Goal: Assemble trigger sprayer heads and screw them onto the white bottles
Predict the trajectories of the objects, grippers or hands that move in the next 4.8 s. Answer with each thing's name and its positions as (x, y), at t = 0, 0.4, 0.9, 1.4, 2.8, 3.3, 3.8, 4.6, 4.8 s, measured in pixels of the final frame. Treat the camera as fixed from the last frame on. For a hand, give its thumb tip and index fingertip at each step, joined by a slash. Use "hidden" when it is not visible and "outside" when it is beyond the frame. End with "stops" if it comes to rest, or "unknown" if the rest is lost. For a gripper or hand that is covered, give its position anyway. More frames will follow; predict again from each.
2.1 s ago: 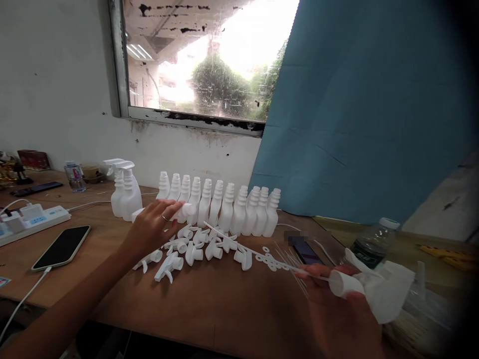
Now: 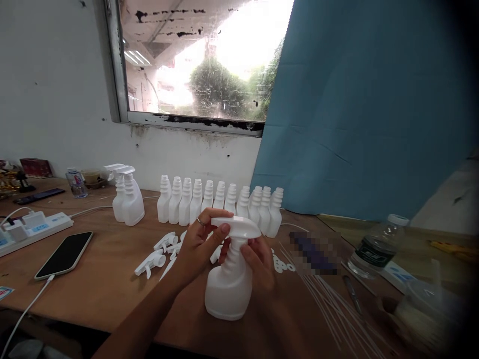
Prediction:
white trigger sprayer head with tube: (238, 229) (240, 229) (241, 233) (241, 229) (235, 229) (276, 217) (137, 153) (135, 172) (134, 172)
white plastic bottle: (229, 284) (229, 282) (230, 284) (230, 281) (228, 282) (239, 263) (145, 192) (141, 203) (141, 203)
left hand: (228, 227)/(229, 220) (232, 227)/(235, 221) (228, 228)/(233, 224) (227, 228)/(232, 223) (218, 298)/(218, 261) (213, 273)/(221, 242) (145, 204)/(132, 190) (139, 214)/(129, 204) (140, 214)/(129, 204)
right hand: (244, 242)/(237, 232) (240, 242)/(237, 234) (236, 241)/(238, 226) (235, 242)/(231, 239) (225, 247)/(221, 245) (275, 246)/(269, 214) (270, 278)/(267, 259) (249, 298)/(239, 279) (250, 298)/(239, 282)

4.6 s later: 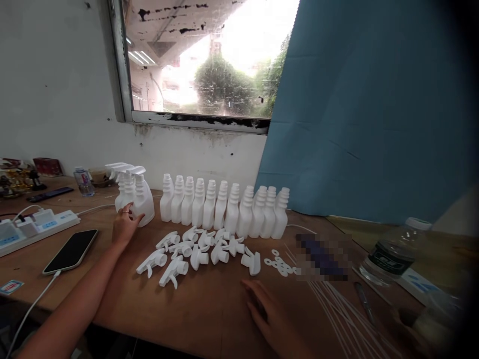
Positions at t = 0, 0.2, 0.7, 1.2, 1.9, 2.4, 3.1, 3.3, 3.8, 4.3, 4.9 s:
white trigger sprayer head: (174, 270) (174, 270) (174, 270) (174, 270) (180, 269) (219, 301) (216, 302) (215, 306) (220, 303) stops
small white ring gasket: hidden hidden hidden hidden (270, 262) (272, 262) (222, 301) (220, 306) (224, 299) hidden hidden
left hand: (141, 213)/(132, 204) (142, 214)/(132, 203) (139, 211)/(127, 202) (164, 237)/(165, 235) (182, 281)/(193, 278) (214, 302)/(223, 292) (219, 317)/(221, 301) (217, 317)/(225, 304) (218, 320)/(234, 310) (219, 319)/(229, 314) (216, 321)/(225, 311)
right hand: (251, 302)/(241, 283) (252, 303)/(241, 285) (251, 302)/(240, 286) (255, 304)/(243, 295) (275, 267)/(264, 261) (273, 261)/(263, 260) (233, 311)/(221, 308) (234, 312)/(223, 310) (229, 313)/(218, 306) (229, 313)/(217, 285) unknown

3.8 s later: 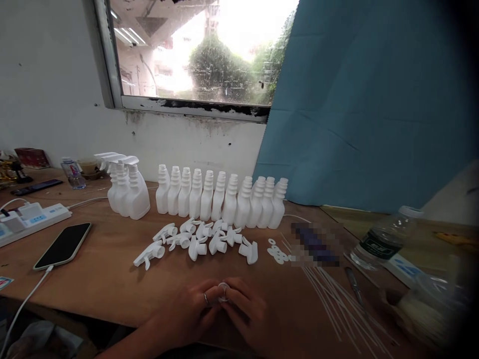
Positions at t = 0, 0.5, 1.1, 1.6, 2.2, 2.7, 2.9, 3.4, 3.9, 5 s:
thin translucent dip tube: hidden hidden hidden (344, 283) (254, 250) (261, 247) (259, 253) (262, 250) (245, 274) (222, 260)
left hand: (218, 309)/(233, 299) (219, 308)/(228, 303) (216, 309)/(224, 300) (217, 314)/(224, 299) (216, 305)/(220, 282) (215, 306)/(223, 281) (216, 307)/(224, 283) (216, 308)/(224, 283) (216, 308)/(224, 286) (220, 309)/(218, 284)
right hand: (229, 302)/(218, 295) (229, 302)/(216, 276) unknown

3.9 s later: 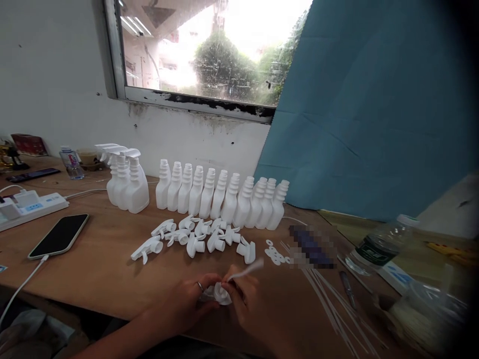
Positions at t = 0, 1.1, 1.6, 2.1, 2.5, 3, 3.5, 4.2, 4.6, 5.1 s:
white plastic bottle: (163, 186) (163, 186) (164, 184) (159, 185) (174, 212) (223, 251) (229, 268) (227, 273) stops
white trigger sprayer head: (220, 294) (220, 299) (307, 285) (451, 263) (441, 260) (323, 241) (251, 216) (240, 215) stops
thin translucent dip tube: (244, 272) (222, 257) (256, 246) (302, 232) (287, 234) (279, 251) hidden hidden hidden hidden
left hand: (213, 304)/(222, 283) (218, 305)/(216, 280) (181, 177)/(178, 170) (163, 171)/(157, 161) (195, 214)/(207, 196) (233, 262)/(261, 240) (237, 249)/(235, 223) (242, 213)/(239, 205) (234, 210)/(232, 207) (234, 210)/(232, 208)
right hand: (227, 281)/(226, 291) (241, 282)/(234, 267) unknown

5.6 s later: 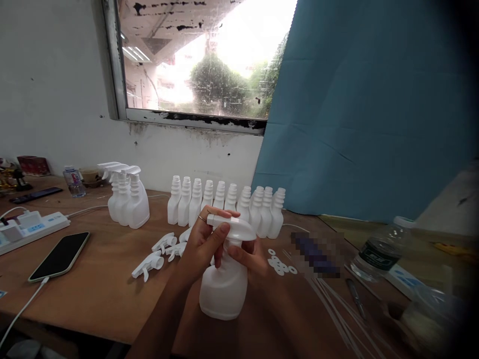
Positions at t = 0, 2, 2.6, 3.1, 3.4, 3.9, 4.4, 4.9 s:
white plastic bottle: (224, 284) (145, 209) (146, 204) stops
white trigger sprayer head: (235, 229) (137, 176) (141, 172) stops
white trigger sprayer head: (148, 263) (148, 263) (148, 263) (148, 263) (153, 263) (169, 276) (224, 301) (222, 307)
small white ring gasket: hidden hidden hidden hidden hidden (279, 273) (278, 275) (247, 289)
left hand: (227, 222)/(227, 220) (145, 220)/(135, 212) (147, 216)/(136, 206) (133, 202)/(118, 194) (162, 263)/(163, 248) (163, 285)/(171, 270) (218, 309)/(232, 286) (219, 321)/(227, 294)

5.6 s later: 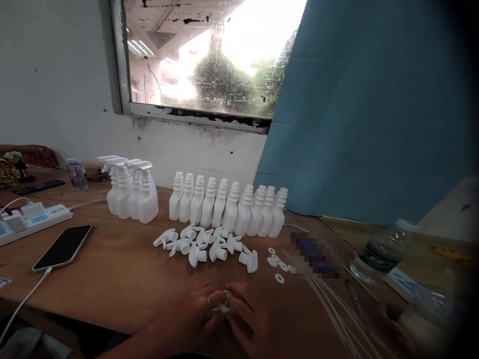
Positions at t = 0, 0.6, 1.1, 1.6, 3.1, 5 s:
white plastic bottle: (176, 197) (176, 197) (176, 197) (176, 197) (176, 197) (181, 211)
thin translucent dip tube: hidden hidden hidden (321, 291) (232, 264) hidden
left hand: (220, 318)/(227, 312) (222, 322)/(227, 312) (218, 321)/(230, 302) (218, 318)/(227, 302) (220, 316)/(230, 293) (192, 205)/(193, 190)
right hand: (234, 313)/(222, 300) (233, 311)/(223, 309) (318, 286)/(317, 285) (332, 301)/(333, 316) (226, 287)/(232, 303) unknown

